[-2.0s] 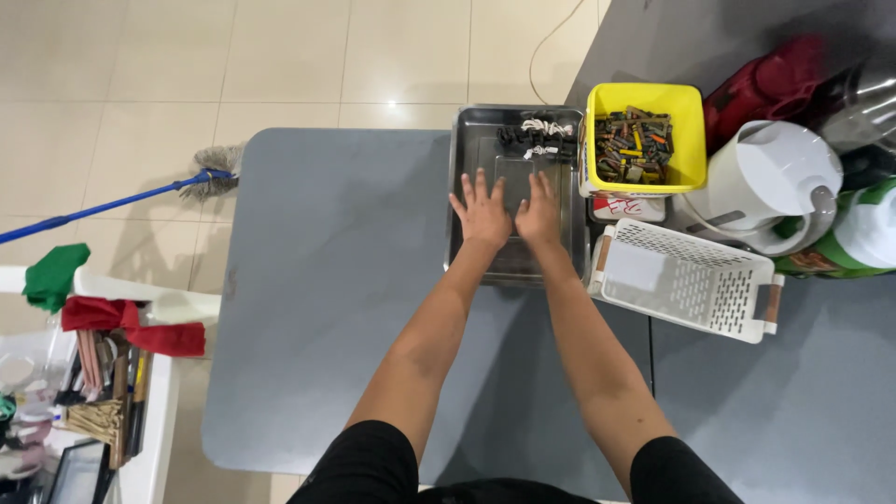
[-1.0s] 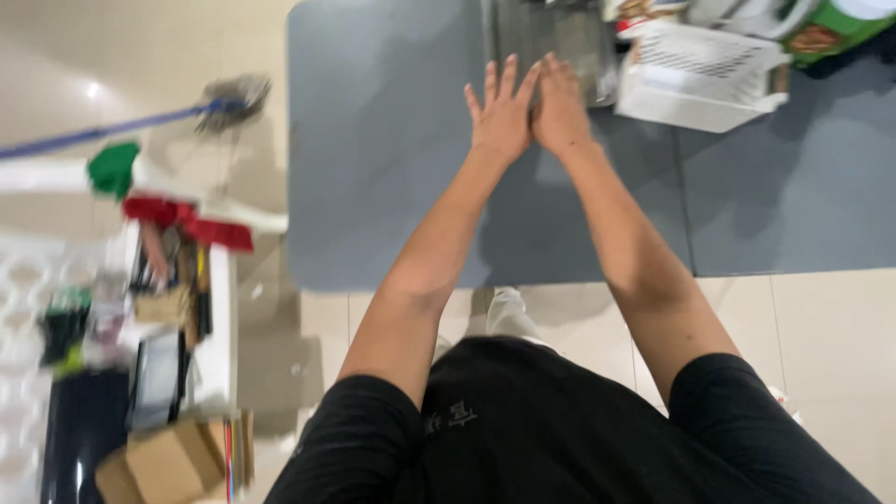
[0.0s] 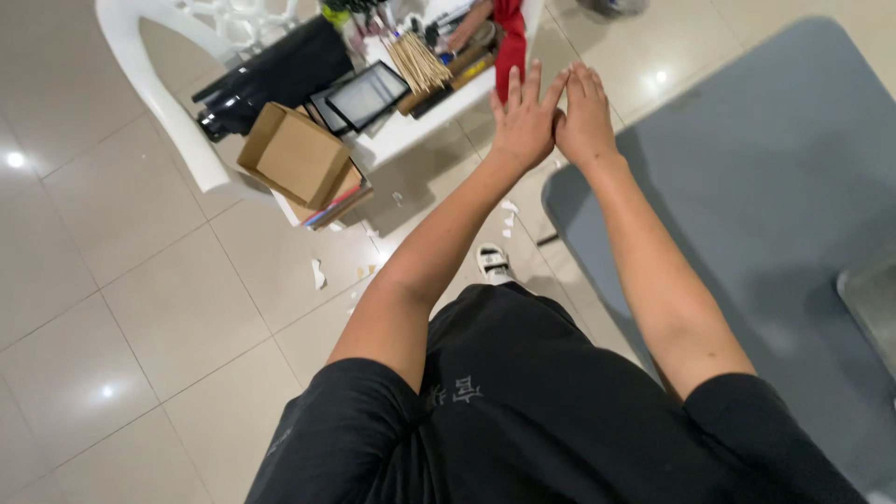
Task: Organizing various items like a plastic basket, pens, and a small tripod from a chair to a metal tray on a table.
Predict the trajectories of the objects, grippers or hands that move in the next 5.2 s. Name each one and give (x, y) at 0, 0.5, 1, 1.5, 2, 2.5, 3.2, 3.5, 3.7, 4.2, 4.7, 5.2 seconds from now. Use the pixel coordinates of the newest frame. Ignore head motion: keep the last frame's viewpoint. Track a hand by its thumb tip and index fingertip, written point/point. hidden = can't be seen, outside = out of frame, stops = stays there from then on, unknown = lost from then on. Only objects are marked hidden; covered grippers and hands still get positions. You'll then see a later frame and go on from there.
small white glue bottles: hidden hidden hidden (329, 98) (329, 98) (336, 107) (337, 102) (345, 100) (337, 83) (317, 19) (360, 42) (543, 82)
small black round object: hidden hidden hidden hidden hidden hidden hidden hidden hidden (336, 41) (373, 57) (553, 111)
left hand: (556, 123)/(563, 74) (437, 102)/(429, 59) (366, 103)/(359, 72) (337, 102)/(329, 74) (347, 98)/(339, 97) (356, 100)/(353, 102) (349, 106)/(344, 101) (347, 103)/(344, 95) (336, 81)/(334, 76) (294, 8)/(303, 9) (350, 44)/(349, 38) (537, 94)/(544, 64)
right hand: (561, 117)/(569, 75) (446, 98)/(441, 59) (373, 102)/(368, 76) (354, 79)/(349, 66) (346, 80)/(352, 76) (346, 88)/(352, 88) (352, 106)/(360, 106) (355, 102)/(361, 100) (354, 88)/(357, 86) (325, 22)/(329, 21) (365, 25)/(370, 19) (572, 75)/(572, 68)

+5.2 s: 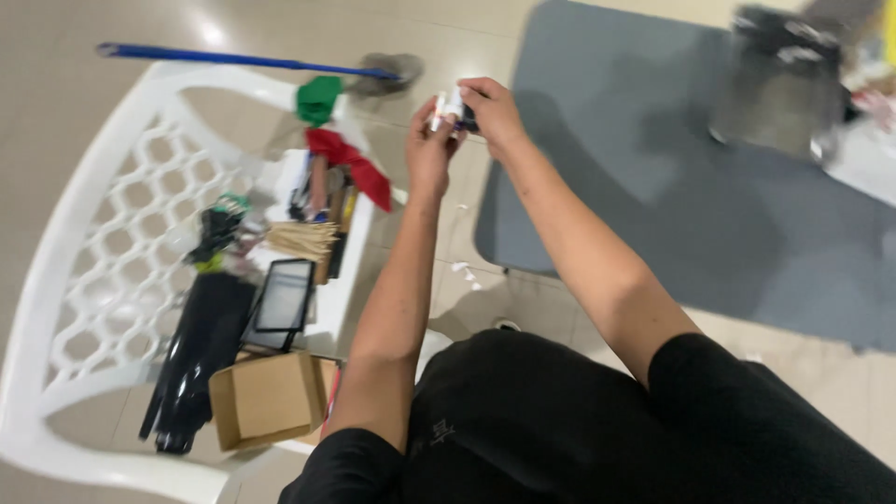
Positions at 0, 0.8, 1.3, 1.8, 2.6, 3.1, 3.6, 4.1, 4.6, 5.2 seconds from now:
small white glue bottles: (447, 108) (558, 44) (639, 47) (715, 12) (738, 2) (733, 21) (722, 26) (726, 23) (727, 25) (758, 41)
small black round object: (469, 120) (570, 58) (660, 45) (729, 20) (759, 6) (749, 25) (756, 14) (769, 28) stops
left hand: (450, 117)/(437, 96) (559, 45)/(552, 35) (635, 53)/(635, 40) (718, 20)/(710, 5) (737, 5)/outside (735, 24)/(728, 15) (727, 28)/(712, 28) (717, 21)/(709, 18) (718, 28)/(712, 22) (738, 15)/outside
right hand: (464, 88)/(459, 84) (581, 55)/(599, 46) (662, 57)/(669, 54) (727, 34)/(727, 32) (742, 17)/(743, 21) (732, 52)/(746, 47) (737, 47)/(740, 41) (730, 51)/(736, 44) (730, 51)/(735, 45) (744, 36)/(765, 16)

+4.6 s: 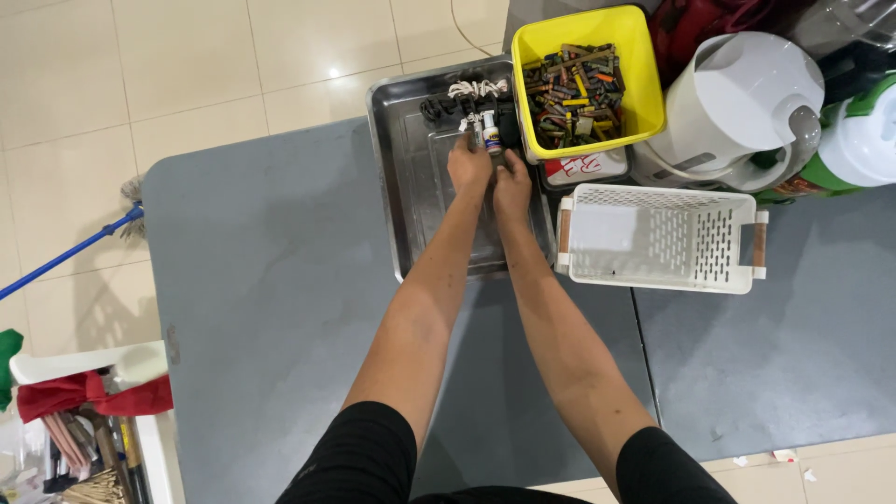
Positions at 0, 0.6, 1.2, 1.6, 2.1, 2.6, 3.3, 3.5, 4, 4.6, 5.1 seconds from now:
small white glue bottles: (487, 132) (522, 158) (522, 158) hidden hidden hidden hidden hidden hidden hidden hidden
left hand: (476, 145)/(469, 133) (470, 191)/(452, 163) (346, 419)/(309, 385) outside outside outside outside outside outside outside outside
right hand: (501, 166)/(506, 150) (490, 205)/(503, 175) (361, 384)/(372, 335) outside outside outside outside outside outside outside outside

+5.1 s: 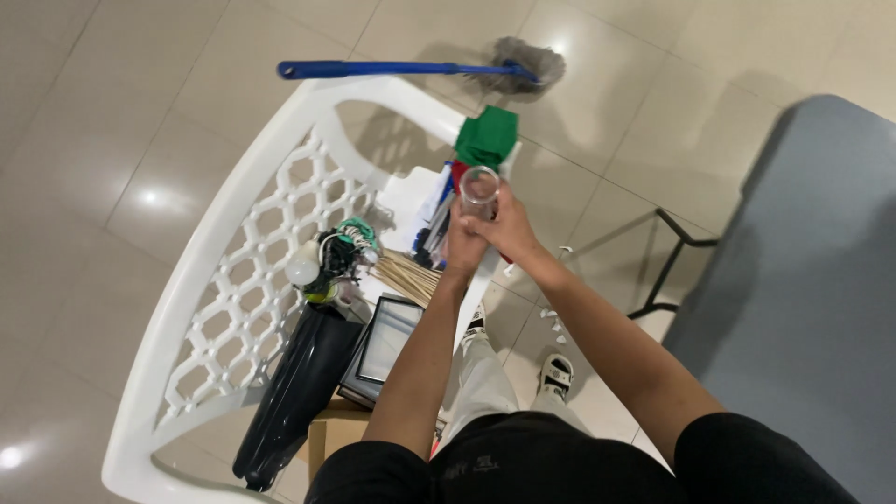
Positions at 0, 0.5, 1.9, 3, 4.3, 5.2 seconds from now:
clear plastic tube: (479, 193) (710, 230) (803, 369) stops
left hand: (496, 217)/(475, 190) (703, 275)/(712, 229) (815, 354)/(858, 328) (543, 271)/(512, 243) (436, 211)/(426, 189) (443, 216)/(438, 189)
right hand: (464, 218)/(483, 179) (705, 268)/(755, 235) (796, 381)/(839, 374) (541, 285)/(555, 242) (436, 182)/(461, 180) (449, 180)/(456, 176)

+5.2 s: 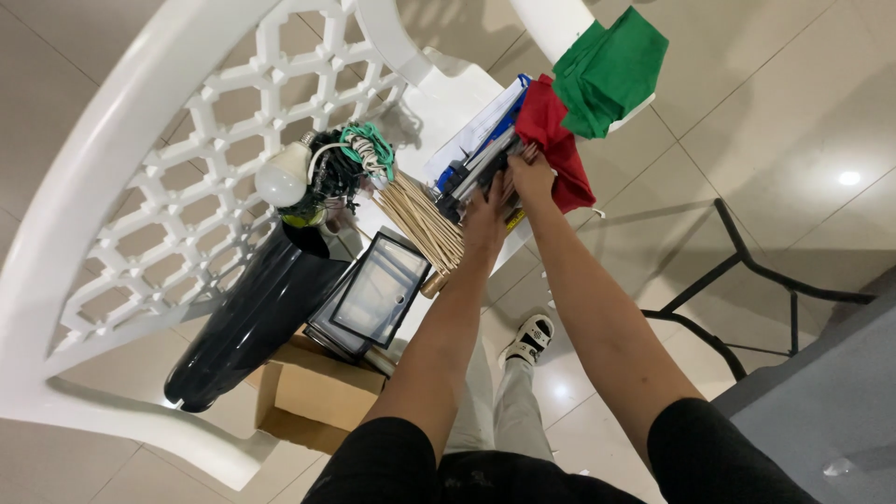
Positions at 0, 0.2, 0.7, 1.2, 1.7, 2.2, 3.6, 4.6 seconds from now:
bunch of brown pencils: (517, 168) (525, 176) (636, 287) outside outside outside outside outside
left hand: (496, 211)/(497, 172) (503, 221)/(506, 184) (606, 305)/(614, 281) outside outside outside outside outside
right hand: (511, 155)/(520, 148) (521, 164)/(531, 165) (748, 223)/(734, 236) outside outside outside outside outside

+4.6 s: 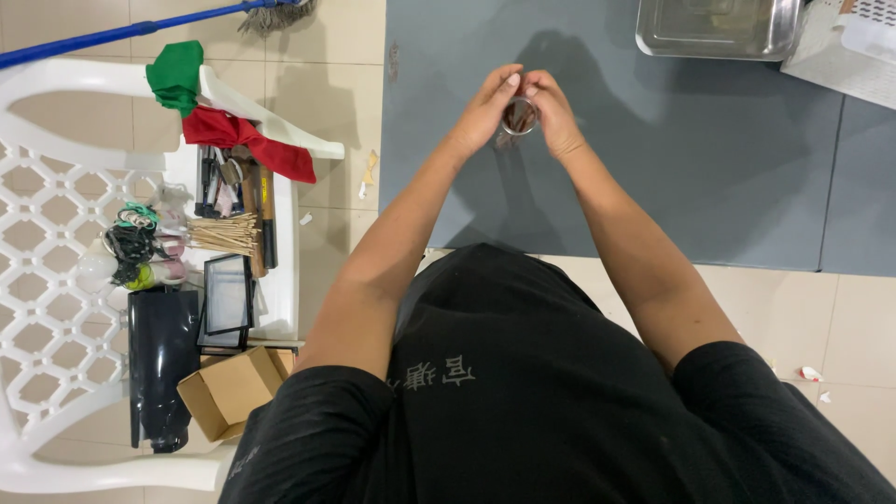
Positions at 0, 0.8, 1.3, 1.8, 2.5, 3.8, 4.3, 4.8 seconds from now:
bunch of brown pencils: (518, 120) (535, 158) (546, 181) stops
red cloth: (249, 141) (249, 141) (249, 141) (249, 141) (234, 254) (156, 212) stops
roll of clear tape: (231, 172) (231, 172) (231, 172) (231, 172) (231, 172) (231, 172) (250, 270) (230, 271)
left hand: (513, 81)/(521, 70) (470, 111)/(446, 74) (345, 191)/(310, 166) (212, 287)/(183, 276) (203, 300)/(181, 287) (165, 273)/(141, 275) (203, 293)/(191, 287) (186, 293)/(177, 289)
right hand: (527, 92)/(520, 85) (472, 110)/(472, 72) (353, 189)/(344, 157) (237, 288)/(226, 267) (241, 277)/(244, 265) (149, 223)/(127, 203) (239, 277)/(249, 260) (215, 269)/(226, 260)

